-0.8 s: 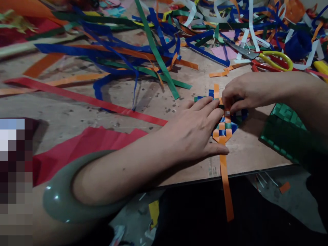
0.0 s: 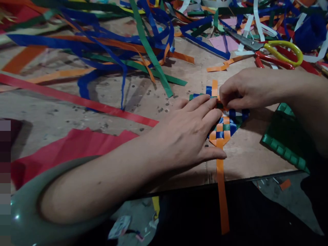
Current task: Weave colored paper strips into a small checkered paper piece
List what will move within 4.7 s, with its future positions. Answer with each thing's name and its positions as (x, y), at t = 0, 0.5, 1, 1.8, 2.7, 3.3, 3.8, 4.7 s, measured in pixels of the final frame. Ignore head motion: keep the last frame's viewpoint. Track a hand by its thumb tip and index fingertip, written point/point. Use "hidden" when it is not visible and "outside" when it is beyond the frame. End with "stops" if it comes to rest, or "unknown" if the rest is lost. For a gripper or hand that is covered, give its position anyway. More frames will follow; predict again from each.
left hand: (228, 154)/(220, 119) (227, 154)/(220, 118) (228, 153)/(224, 118) (227, 154)/(227, 122) (226, 156)/(229, 121) (227, 156)/(228, 121) (225, 154)/(228, 121) (225, 148)/(221, 136)

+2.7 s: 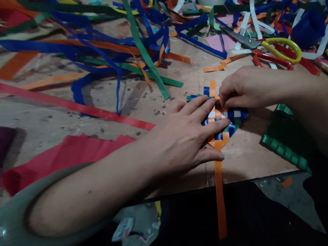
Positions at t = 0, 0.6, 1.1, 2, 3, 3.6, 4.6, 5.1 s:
checkered woven paper piece with orange tail: (218, 117) (218, 117) (218, 117) (218, 115) (220, 113) (223, 114) (222, 113) (214, 106)
left hand: (226, 157)/(228, 122) (226, 157)/(227, 122) (225, 155)/(227, 121) (224, 149)/(220, 137) (219, 116)/(214, 119) (221, 116)/(217, 125) (227, 127)/(215, 131) (209, 121)/(188, 131)
right hand: (223, 105)/(221, 110) (223, 103)/(221, 107) (224, 104)/(223, 109) (222, 102)/(223, 105) (220, 101)/(220, 106) (221, 103)/(221, 105) (223, 100)/(223, 105) (224, 98)/(222, 99)

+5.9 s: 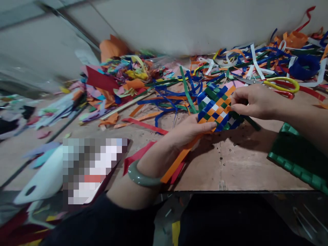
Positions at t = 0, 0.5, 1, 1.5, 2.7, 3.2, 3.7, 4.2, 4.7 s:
checkered woven paper piece with orange tail: (218, 110) (215, 108) (217, 110) (217, 110) (216, 107) (216, 107) (228, 109) (230, 129) (227, 131)
left hand: (218, 124)/(221, 121) (223, 124)/(218, 125) (224, 126)/(221, 125) (225, 129)/(222, 127) (220, 122)/(218, 119) (222, 122)/(219, 119) (223, 125)/(210, 138) (225, 133)/(225, 130) (224, 135)/(221, 130)
right hand: (234, 107)/(233, 111) (232, 108)/(228, 114) (229, 113)/(230, 117) (229, 114)/(227, 117) (224, 106)/(231, 111) (224, 102)/(230, 112) (228, 98)/(234, 106) (232, 107)/(232, 113) (239, 125)/(236, 129)

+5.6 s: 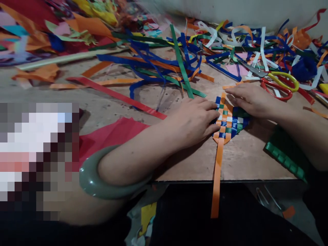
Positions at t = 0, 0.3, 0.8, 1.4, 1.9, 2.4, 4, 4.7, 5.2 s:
left hand: (221, 123)/(216, 122) (211, 116)/(211, 120) (212, 119)/(217, 121) (211, 119)/(216, 120) (211, 119)/(217, 121) (211, 121)/(217, 122) (206, 114)/(205, 119) (222, 121)/(218, 122) (222, 121)/(218, 123)
right hand: (230, 97)/(223, 99) (227, 98)/(219, 101) (227, 98)/(215, 97) (224, 98)/(217, 97) (224, 97)/(219, 96) (227, 96)/(225, 97) (231, 99)/(228, 97) (228, 102)/(224, 101) (232, 100)/(230, 100)

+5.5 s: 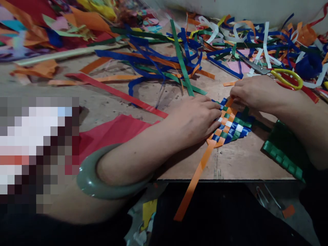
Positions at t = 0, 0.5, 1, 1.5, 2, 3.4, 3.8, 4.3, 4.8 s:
checkered woven paper piece with orange tail: (226, 122) (225, 122) (221, 121) (214, 121) (214, 121) (207, 124) (208, 124) (211, 127) (212, 131)
left hand: (223, 120)/(219, 121) (215, 102)/(215, 106) (228, 140)/(228, 115) (223, 129)/(213, 110) (223, 128)/(221, 114) (197, 92)/(199, 93) (196, 116)/(188, 114) (195, 118)/(192, 117) (194, 121)/(192, 120)
right hand: (236, 97)/(235, 99) (231, 98)/(230, 98) (231, 93)/(227, 92) (234, 105)/(233, 104) (233, 103)/(228, 104) (225, 100)/(226, 106) (227, 99)/(224, 104) (224, 100)/(221, 104) (216, 118)/(206, 114)

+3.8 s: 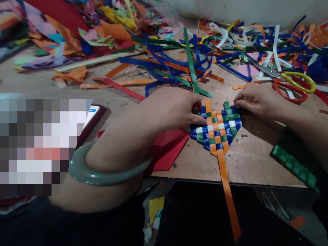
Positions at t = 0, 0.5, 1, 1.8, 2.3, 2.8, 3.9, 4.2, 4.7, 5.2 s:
checkered woven paper piece with orange tail: (215, 126) (219, 129) (220, 133) (229, 135) (233, 106) hidden (245, 112) (250, 140) (249, 147) (248, 149)
left hand: (205, 118)/(196, 116) (203, 120)/(201, 119) (202, 122)/(201, 122) (218, 103)/(208, 107) (226, 93)/(223, 94) unknown
right hand: (235, 102)/(231, 106) (232, 103)/(228, 107) (224, 121)/(214, 116) (229, 119)/(222, 116) (262, 50)/(268, 49) unknown

